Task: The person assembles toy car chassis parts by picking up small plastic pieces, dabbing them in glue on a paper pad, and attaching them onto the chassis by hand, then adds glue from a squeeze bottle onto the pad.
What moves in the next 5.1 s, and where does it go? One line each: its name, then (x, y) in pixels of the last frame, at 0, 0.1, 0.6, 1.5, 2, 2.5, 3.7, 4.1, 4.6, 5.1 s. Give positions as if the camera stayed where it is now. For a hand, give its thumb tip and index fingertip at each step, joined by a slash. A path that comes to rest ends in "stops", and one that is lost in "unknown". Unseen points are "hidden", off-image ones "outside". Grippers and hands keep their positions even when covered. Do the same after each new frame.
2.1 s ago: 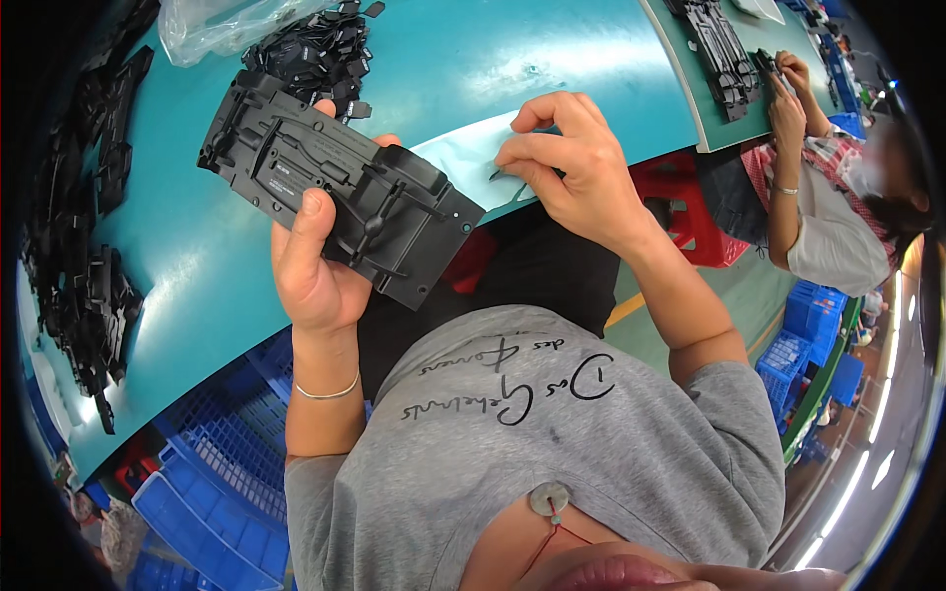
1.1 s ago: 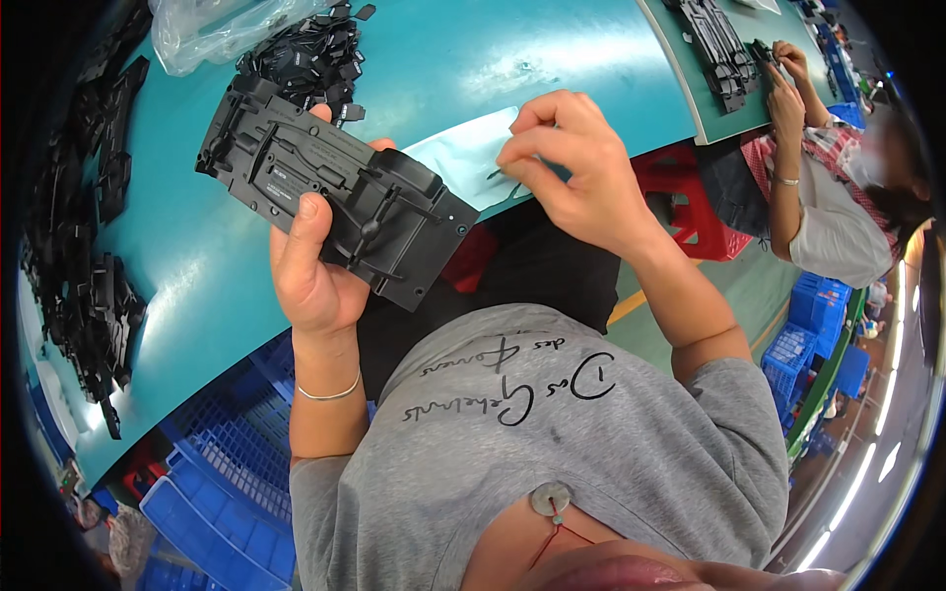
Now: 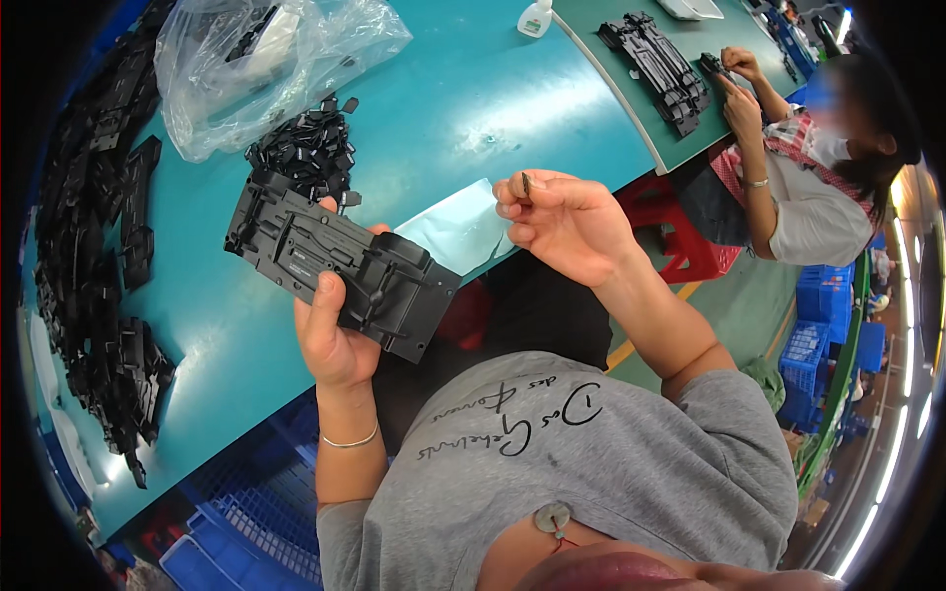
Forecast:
black toy car chassis: (340, 266) (339, 265) (333, 253) (328, 309) (340, 339) (355, 357) (386, 363) (335, 306) (321, 285) (269, 304)
small black plastic piece: (526, 183) (519, 186) (495, 233) (469, 249) (485, 253) (482, 253) (482, 256) hidden hidden hidden
left hand: (328, 270)/(325, 206) (328, 270)/(325, 208) (350, 265)/(332, 198) (411, 316)/(308, 248) (438, 322)/(335, 245) (452, 332)/(367, 259) (462, 331)/(399, 256) (409, 308)/(316, 238) (316, 299)/(292, 227) (264, 320)/(242, 256)
right hand: (533, 182)/(536, 201) (525, 184)/(522, 196) (511, 229)/(502, 221) (494, 247)/(492, 238) (510, 249)/(509, 209) (507, 251)/(507, 211) (499, 247)/(497, 215) (511, 230)/(508, 194) (505, 218)/(499, 203) (405, 183)/(403, 170)

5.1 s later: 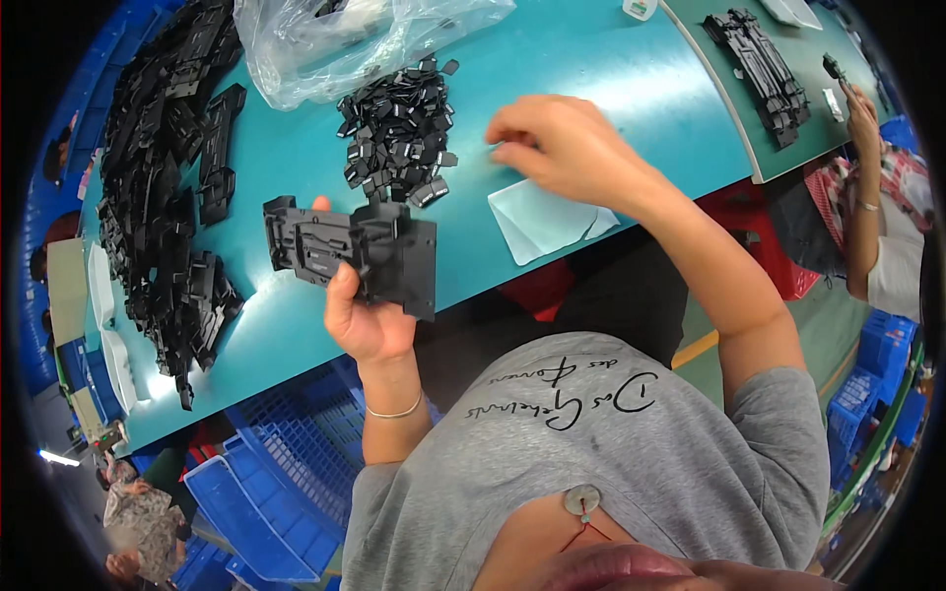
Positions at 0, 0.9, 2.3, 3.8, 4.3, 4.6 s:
black toy car chassis: (352, 254) (397, 247) (397, 246) hidden (394, 246) (395, 247)
left hand: (345, 270)/(328, 205) (391, 271)/(365, 192) (382, 271)/(359, 190) unknown
right hand: (503, 153)/(503, 140) (591, 190)/(590, 184) (594, 205)/(590, 206) (595, 200)/(593, 200) (592, 206)/(592, 202) (601, 190)/(599, 191)

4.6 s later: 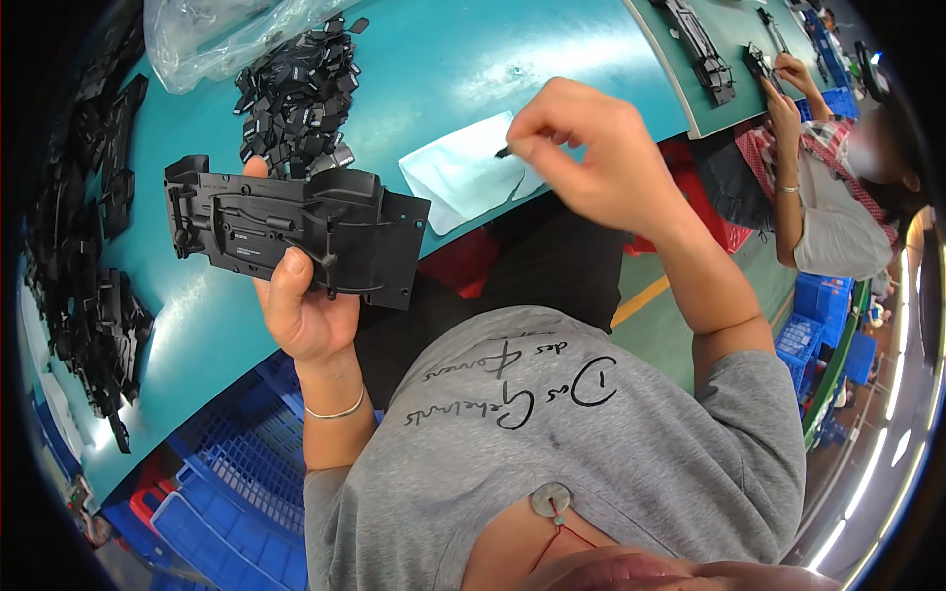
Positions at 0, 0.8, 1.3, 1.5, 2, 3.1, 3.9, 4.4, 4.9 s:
black toy car chassis: (297, 230) (298, 227) (296, 229) (293, 226) (299, 216) (285, 210) (283, 227) (285, 241) (292, 249)
small black plastic piece: (504, 152) (501, 161) (494, 175) (511, 150) (562, 116) (537, 149) (491, 225) (462, 226) (458, 226)
left hand: (292, 256)/(261, 168) (305, 250)/(272, 164) (303, 250)/(272, 165) (301, 250)/(266, 161) (319, 260)/(274, 142) (348, 237)/(268, 126) (396, 232)/(265, 119) (413, 237)/(271, 123) (422, 240)/(268, 127)
right hand: (529, 145)/(527, 146) (523, 153)/(518, 149) (518, 162)/(514, 159) (533, 145)/(527, 144) (576, 114)/(569, 121) (552, 139)/(545, 149) (509, 205)/(502, 175) (494, 217)/(486, 158) (492, 217)/(487, 162)

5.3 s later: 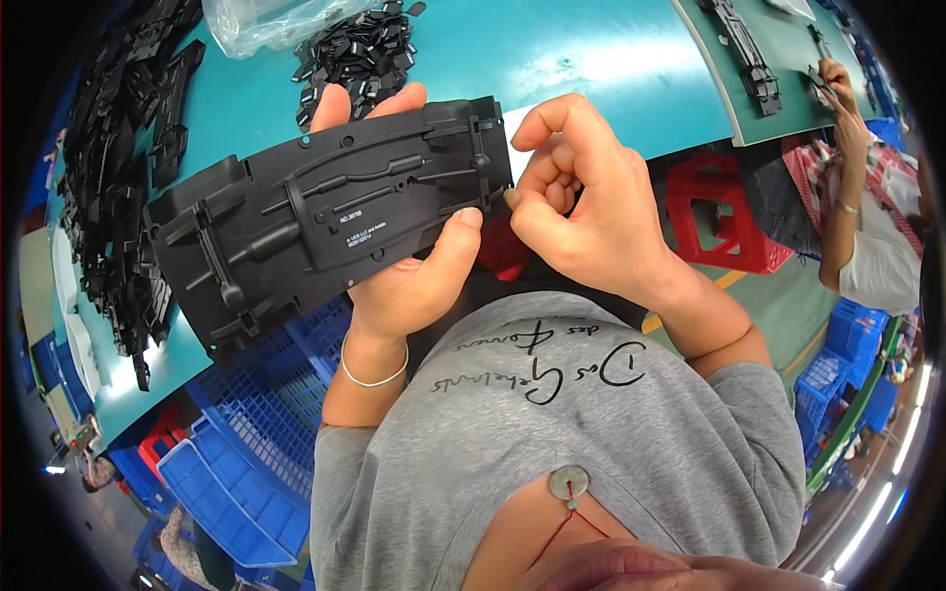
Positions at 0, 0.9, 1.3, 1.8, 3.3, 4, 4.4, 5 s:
black toy car chassis: (338, 205) (340, 209) (336, 198) (344, 199) (344, 201) (380, 197) (450, 80) (700, 86)
small black plastic piece: (501, 199) (499, 197) (552, 171) (548, 201) (500, 198) hidden hidden hidden
right hand: (533, 196)/(533, 145) (533, 193)/(527, 150) (578, 160)/(581, 116) (575, 185)/(575, 128) (528, 191)/(524, 139) (528, 200)/(518, 144) (620, 185)/(668, 59) (691, 190)/(743, 102)

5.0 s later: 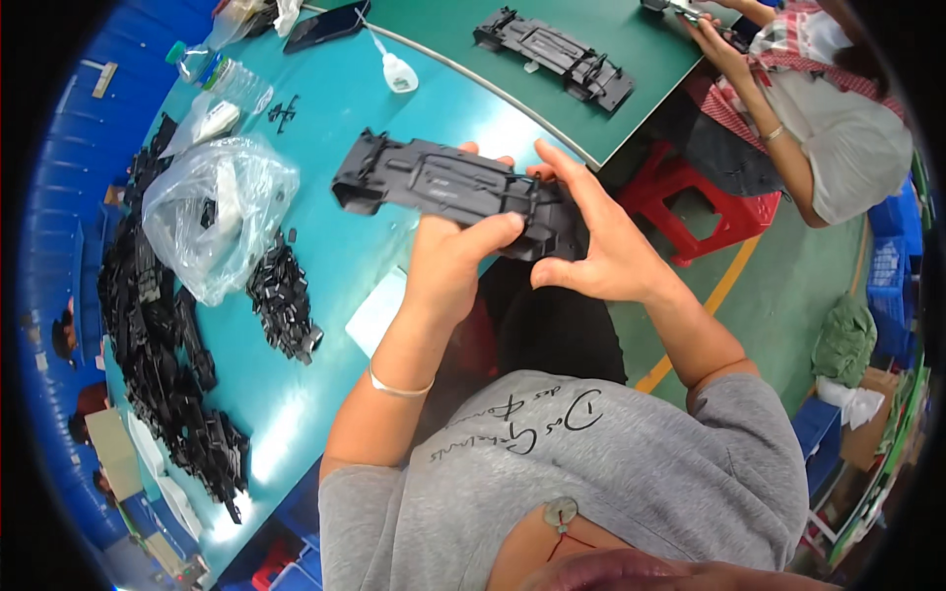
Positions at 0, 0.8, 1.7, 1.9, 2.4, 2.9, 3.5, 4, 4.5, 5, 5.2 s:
black toy car chassis: (461, 192) (579, 28) (563, 32) stops
black toy car chassis: (194, 340) (194, 340) (236, 356) (255, 411) (254, 391) (243, 340) (259, 337) (266, 343) stops
small black plastic piece: hidden hidden hidden hidden hidden (352, 243) (412, 270) (415, 309) (406, 317) (409, 308) (412, 311)
left hand: (511, 215)/(474, 154) (352, 355)/(334, 303) (252, 356)/(216, 347) (273, 412)/(229, 393) (254, 390)/(249, 378) (219, 346)/(221, 329) (231, 342)/(232, 320) (233, 342)/(237, 331) stops
right hand: (532, 275)/(544, 142) (606, 71)/(636, 24) (324, 238)/(319, 232) (322, 232)/(319, 225) (344, 232)/(337, 222) (357, 239)/(357, 228) (411, 263)/(413, 263) (416, 298)/(417, 296) (412, 306)/(407, 305) (425, 301)/(411, 304) (425, 297)/(410, 302)

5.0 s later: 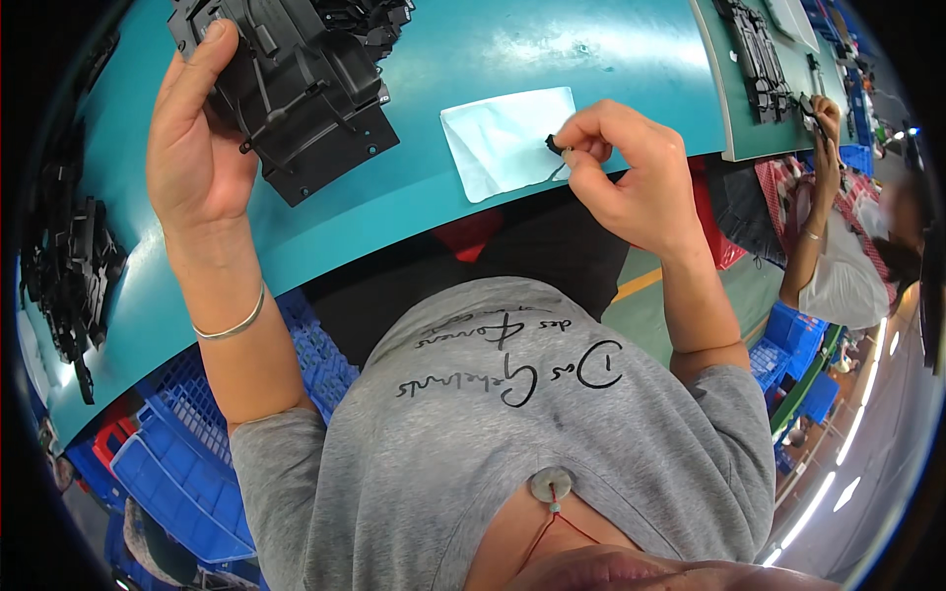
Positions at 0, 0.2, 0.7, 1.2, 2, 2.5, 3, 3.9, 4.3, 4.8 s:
black toy car chassis: (285, 71) (290, 70) (292, 70) (300, 70) (309, 61) (324, 55) (345, 61) (341, 110) stops
small black plastic piece: (554, 143) (551, 148) hidden hidden (609, 119) (618, 118) (582, 139) (549, 145) (548, 145) (577, 175)
left hand: (210, 40)/(234, 15) (211, 39)/(234, 18) (208, 48)/(226, 27) (216, 42)/(235, 22) (257, 25)/(293, 13) (280, 22)/outside (302, 30)/(327, 16) (282, 93)/(323, 61) (282, 103)/(314, 62) (338, 128)/(337, 77)
right hand: (583, 150)/(571, 142) (583, 146)/(564, 138) (578, 155)/(565, 149) (575, 164)/(571, 155) (623, 124)/(597, 108) (629, 124)/(609, 110) (600, 134)/(596, 131) (571, 141)/(572, 127) (570, 141)/(572, 127) (604, 173)/(603, 172)

